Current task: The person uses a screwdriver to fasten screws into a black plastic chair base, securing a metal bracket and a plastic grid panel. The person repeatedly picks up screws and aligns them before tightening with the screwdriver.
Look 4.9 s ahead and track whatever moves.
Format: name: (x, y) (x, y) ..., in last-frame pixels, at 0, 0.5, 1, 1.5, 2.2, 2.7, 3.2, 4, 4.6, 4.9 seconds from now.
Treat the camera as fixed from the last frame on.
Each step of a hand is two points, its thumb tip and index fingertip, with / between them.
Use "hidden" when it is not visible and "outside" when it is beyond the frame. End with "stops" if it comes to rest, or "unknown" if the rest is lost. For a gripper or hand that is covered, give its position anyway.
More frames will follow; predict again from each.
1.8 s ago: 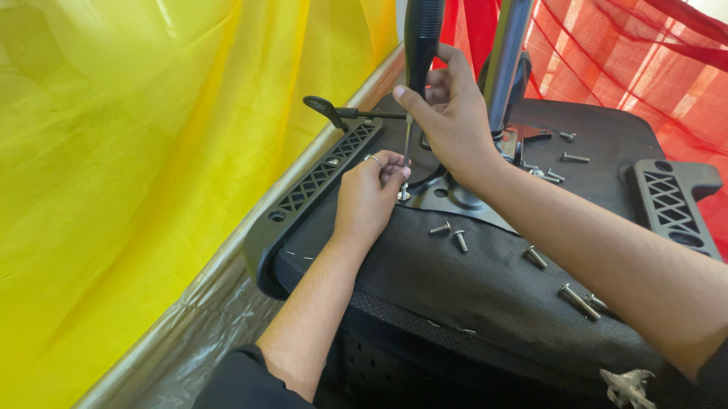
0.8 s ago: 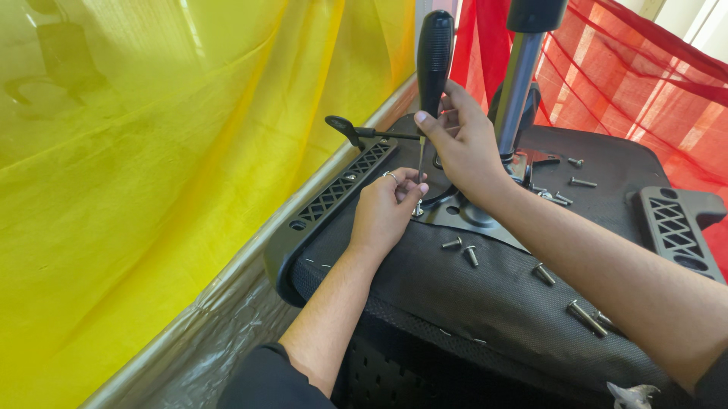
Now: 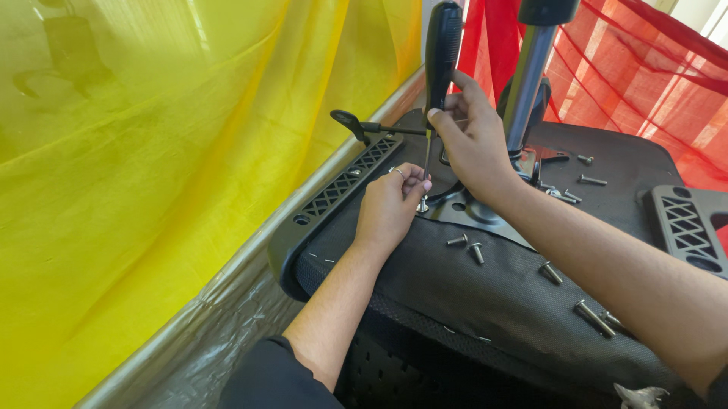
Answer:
black-handled screwdriver: (436, 100) (440, 99) (427, 103) (435, 105) (442, 104) (434, 105) (429, 104) (436, 101) (465, 97) (464, 108)
left hand: (428, 184)/(425, 180) (425, 184)/(424, 171) (425, 183)/(420, 179) (426, 185)/(425, 179) (427, 184)/(421, 178) (425, 179)/(422, 166) (427, 179)/(420, 172) (425, 179)/(421, 170) (418, 202)/(418, 174) (419, 202)/(417, 171)
right hand: (430, 114)/(443, 74) (435, 109)/(447, 77) (428, 121)/(442, 72) (427, 106)/(433, 88) (431, 104)/(460, 54) (424, 110)/(432, 71) (419, 113)/(426, 83) (428, 102)/(439, 67) (453, 95)/(473, 68) (452, 109)/(470, 87)

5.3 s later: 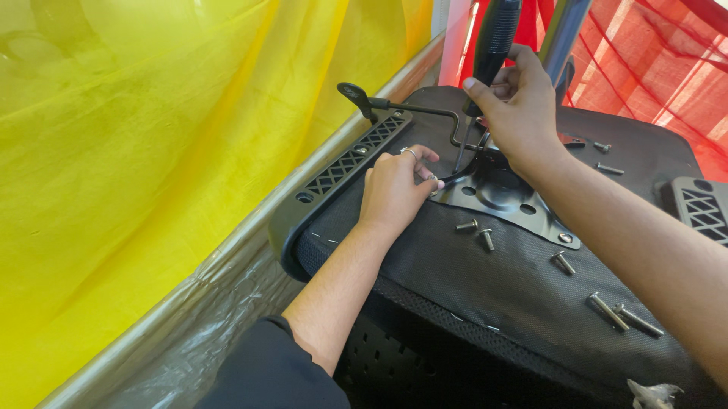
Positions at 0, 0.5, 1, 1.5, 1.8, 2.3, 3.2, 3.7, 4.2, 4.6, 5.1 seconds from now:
black-handled screwdriver: (481, 82) (480, 82) (474, 81) (474, 80) (472, 81) (473, 80) (536, 43) (555, 37) (571, 37) (653, 32) (679, 96)
silver screw: (435, 181) (435, 178) (431, 178) (434, 178) (433, 180) (404, 169) hidden hidden hidden hidden hidden
left hand: (440, 184)/(434, 165) (449, 187)/(432, 176) (442, 187)/(426, 181) (435, 184)/(431, 179) (439, 175)/(423, 175) (412, 168)/(406, 160) (434, 193)/(429, 190) (415, 180)/(405, 172) (432, 183)/(424, 175) (437, 189)/(429, 174) (435, 182)/(432, 179)
right hand: (467, 83)/(488, 57) (466, 86)/(489, 52) (463, 87)/(486, 52) (461, 86)/(483, 50) (458, 88)/(481, 51) (460, 84)/(482, 50) (524, 22)/(557, 3) (551, 15)/(577, 8) (569, 20)/(593, 10) (658, 28)/(670, 27) (688, 88)/(699, 93)

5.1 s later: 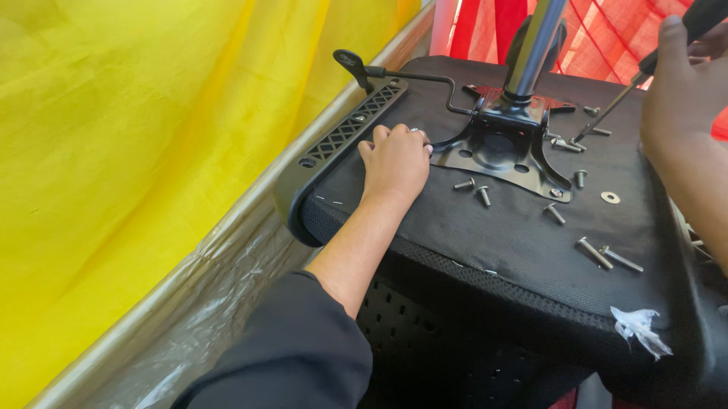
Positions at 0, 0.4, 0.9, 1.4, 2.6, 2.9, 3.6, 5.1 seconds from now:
black-handled screwdriver: (665, 51) (646, 53) (678, 75) (681, 86) (698, 92) (683, 83) (683, 85) (687, 88)
silver screw: (556, 193) (556, 193) (556, 193) (556, 193) (571, 197) (564, 195) (569, 198) (581, 201)
left hand: (428, 150)/(426, 148) (440, 139)/(437, 143) (584, 137)/(583, 126) (614, 150)/(613, 144) (608, 159)/(602, 152) (602, 160)/(597, 153) (600, 163)/(583, 157) (608, 165)/(582, 167)
right hand: (673, 43)/(686, 47) (650, 46)/(681, 30) (668, 77)/outside (670, 79)/outside (685, 106)/outside (703, 29)/outside outside outside

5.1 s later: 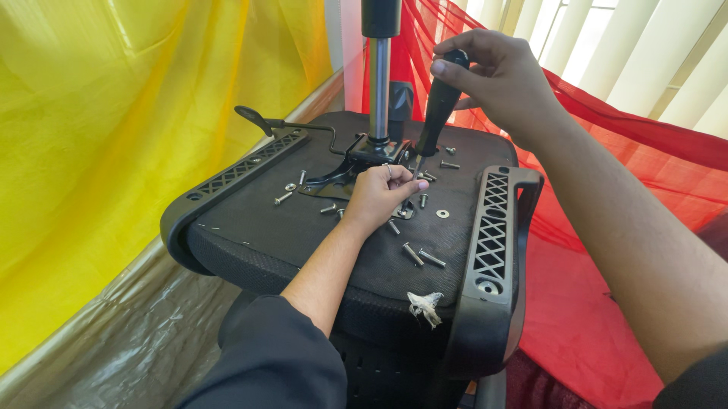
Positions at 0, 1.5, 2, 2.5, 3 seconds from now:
black-handled screwdriver: (433, 125) (406, 135) (418, 136) (419, 130) (435, 126)
left hand: (425, 184)/(414, 188) (400, 175)/(409, 193) (409, 176)/(415, 193) (418, 171)/(413, 194) (422, 176)/(419, 191)
right hand: (441, 66)/(439, 52) (394, 99)/(399, 54) (424, 91)/(411, 60) (405, 94)/(426, 56) (451, 90)/(437, 53)

